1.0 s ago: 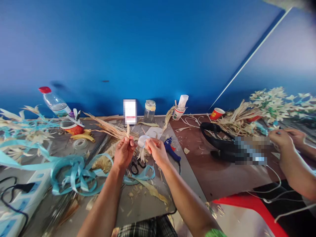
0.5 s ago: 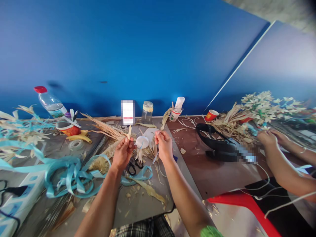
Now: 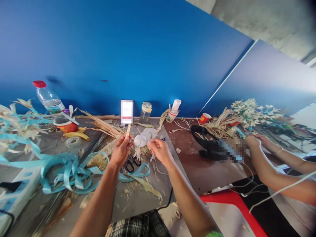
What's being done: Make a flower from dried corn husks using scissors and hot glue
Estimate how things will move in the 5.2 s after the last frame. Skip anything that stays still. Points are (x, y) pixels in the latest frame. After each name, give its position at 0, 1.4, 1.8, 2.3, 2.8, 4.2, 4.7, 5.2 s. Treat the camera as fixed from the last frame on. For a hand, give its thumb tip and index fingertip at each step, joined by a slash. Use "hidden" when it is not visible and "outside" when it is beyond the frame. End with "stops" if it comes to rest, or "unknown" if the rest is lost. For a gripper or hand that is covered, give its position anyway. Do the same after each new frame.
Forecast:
small corn husk flower: (128, 134) (131, 133) (132, 134) (135, 136) (137, 137) (141, 142) (141, 144) (137, 144)
thin wooden stick: hidden hidden (153, 131) (143, 136) (139, 137) (139, 141) (144, 144) (165, 135)
left hand: (129, 137)/(131, 137) (129, 138)/(133, 142) (130, 138)/(134, 142) (134, 140)/(136, 144) (135, 141)/(137, 145) (140, 144)/(140, 149) (143, 145)/(143, 150) (137, 142)/(137, 148)
right hand: (150, 142)/(149, 146) (146, 143)/(147, 143) (152, 134)/(152, 135) (143, 138)/(141, 136) (141, 135)/(143, 145) (141, 138)/(145, 148) (143, 138)/(147, 146) (161, 126)/(162, 139)

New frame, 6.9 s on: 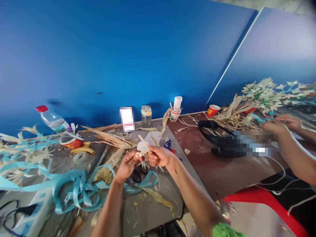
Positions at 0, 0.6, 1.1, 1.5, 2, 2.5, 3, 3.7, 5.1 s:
small corn husk flower: (141, 154) (138, 151) (140, 151) (140, 152) (129, 144) (129, 143) (127, 145) (117, 143) (132, 146)
thin wooden stick: (151, 152) (142, 151) (142, 151) (146, 155) (158, 139) (157, 138) hidden hidden hidden
left hand: (137, 155)/(139, 161) (136, 151)/(138, 155) (139, 153)/(141, 156) (138, 154)/(140, 159) (128, 147)/(133, 148) (129, 147)/(134, 146) (127, 148)/(127, 147) (120, 147)/(120, 148) (135, 150)/(136, 152)
right hand: (148, 142)/(157, 155) (143, 144)/(144, 157) (141, 146)/(149, 158) (141, 145)/(150, 158) (163, 130)/(157, 141) (153, 136)/(152, 142) (147, 143)/(145, 145) (139, 152)/(141, 156) (137, 143)/(137, 146)

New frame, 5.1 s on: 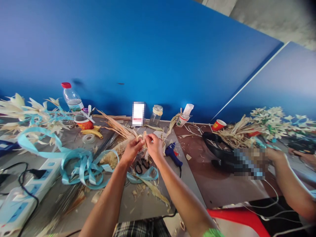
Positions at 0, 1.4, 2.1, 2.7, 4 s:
small corn husk flower: (142, 138) (138, 138) (130, 137) (123, 136) (122, 137)
right hand: (146, 136)/(145, 139) (143, 142)/(144, 148) (150, 149)/(148, 149) (154, 135)/(154, 131) (139, 167)/(142, 158)

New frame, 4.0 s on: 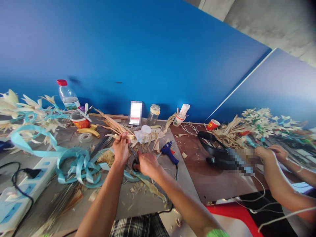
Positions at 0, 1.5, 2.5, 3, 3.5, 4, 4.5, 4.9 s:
small corn husk flower: (120, 136) (136, 138) (137, 136) (138, 135) (139, 134) (138, 134) (133, 134) (122, 135)
black-handled scissors: (137, 163) (151, 138) (150, 140) (143, 141) (143, 141) (143, 142) (143, 142) (139, 144)
left hand: (126, 133)/(128, 133) (141, 139)/(140, 137) (139, 137)/(135, 140) (139, 137)/(135, 138) (141, 137)/(137, 139) (140, 137)/(136, 139) (135, 135)/(132, 138) (126, 133)/(123, 135)
right hand: (136, 165)/(139, 157) (149, 136)/(154, 132) (145, 141)/(149, 133) (141, 145)/(141, 138) (142, 145)/(141, 138) (141, 144)/(140, 140) (139, 144)/(139, 141) (137, 147)/(137, 144)

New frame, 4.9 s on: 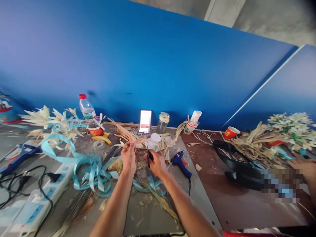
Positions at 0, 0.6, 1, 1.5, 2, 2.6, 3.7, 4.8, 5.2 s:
small corn husk flower: (132, 143) (122, 144) (121, 141) (122, 141) (122, 141) (122, 141) (118, 142) (129, 141) (128, 141)
black-handled scissors: (149, 153) (148, 156) (148, 157) (148, 160) (149, 161) (149, 161) (152, 163) (150, 160) (149, 160)
left hand: (135, 142)/(133, 144) (129, 140)/(129, 143) (131, 141)/(131, 140) (130, 140)/(130, 142) (130, 140)/(130, 142) (130, 140)/(130, 142) (128, 140)/(126, 141) (136, 141)/(137, 139) (135, 141)/(136, 139)
right hand: (146, 156)/(146, 153) (144, 160)/(144, 157) (145, 161)/(146, 161) (145, 164)/(146, 165) (145, 165)/(147, 166) (145, 166)/(147, 166) (146, 167)/(145, 165) (145, 164)/(145, 162) (144, 164)/(145, 164)

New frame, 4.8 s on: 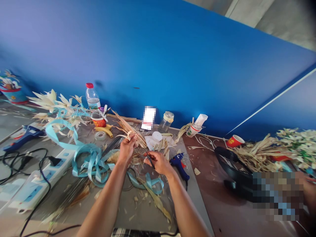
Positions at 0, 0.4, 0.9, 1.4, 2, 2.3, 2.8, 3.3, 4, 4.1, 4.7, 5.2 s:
small corn husk flower: (130, 135) (130, 135) (132, 135) (136, 137) (137, 138) (136, 138) (133, 137) (138, 139) (147, 143) (148, 144) (134, 138) (146, 143)
black-handled scissors: (149, 157) (149, 157) (148, 156) (148, 154) (149, 153) (157, 149) (156, 147) (153, 151) (162, 148) (164, 147) (152, 153) (152, 158)
left hand: (137, 136)/(139, 135) (137, 136)/(138, 134) (139, 137)/(140, 135) (141, 138)/(141, 137) (142, 141)/(142, 139) (141, 139)/(141, 138) (141, 137)/(139, 138) (145, 140)/(140, 140) (155, 146)/(149, 146) (156, 148)/(151, 148) (144, 140)/(139, 140) (152, 145)/(148, 145)
right hand: (144, 160)/(144, 158) (143, 160)/(144, 160) (142, 159)/(145, 161) (145, 157)/(145, 155) (146, 156)/(146, 157) (152, 150)/(153, 148) (152, 150)/(157, 141) (152, 156)/(155, 147) (159, 145)/(161, 140) (161, 144)/(163, 141) (152, 156)/(150, 148) (159, 144)/(156, 143)

